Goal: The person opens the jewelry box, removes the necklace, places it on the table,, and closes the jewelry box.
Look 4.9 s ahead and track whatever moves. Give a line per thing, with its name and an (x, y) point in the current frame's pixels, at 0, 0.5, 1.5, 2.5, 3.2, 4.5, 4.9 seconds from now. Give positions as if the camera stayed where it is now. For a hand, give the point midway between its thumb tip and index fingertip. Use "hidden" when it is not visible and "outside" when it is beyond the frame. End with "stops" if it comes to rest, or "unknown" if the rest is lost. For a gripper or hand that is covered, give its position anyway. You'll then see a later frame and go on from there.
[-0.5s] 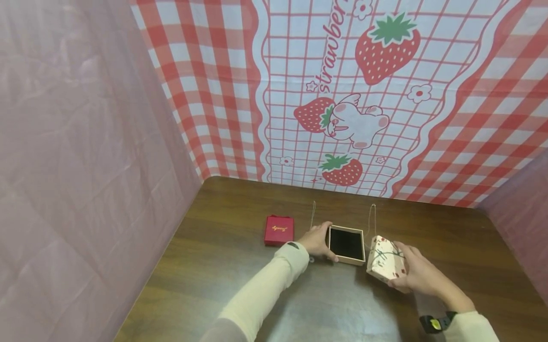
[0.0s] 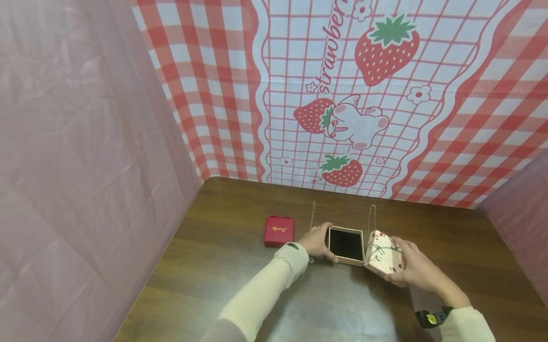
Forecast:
cream floral jewelry box lid with green bow: (384, 255) (381, 250) (370, 241) (356, 237) (346, 239) stops
right hand: (391, 256) (386, 251) (376, 241) (362, 237) (355, 239) stops

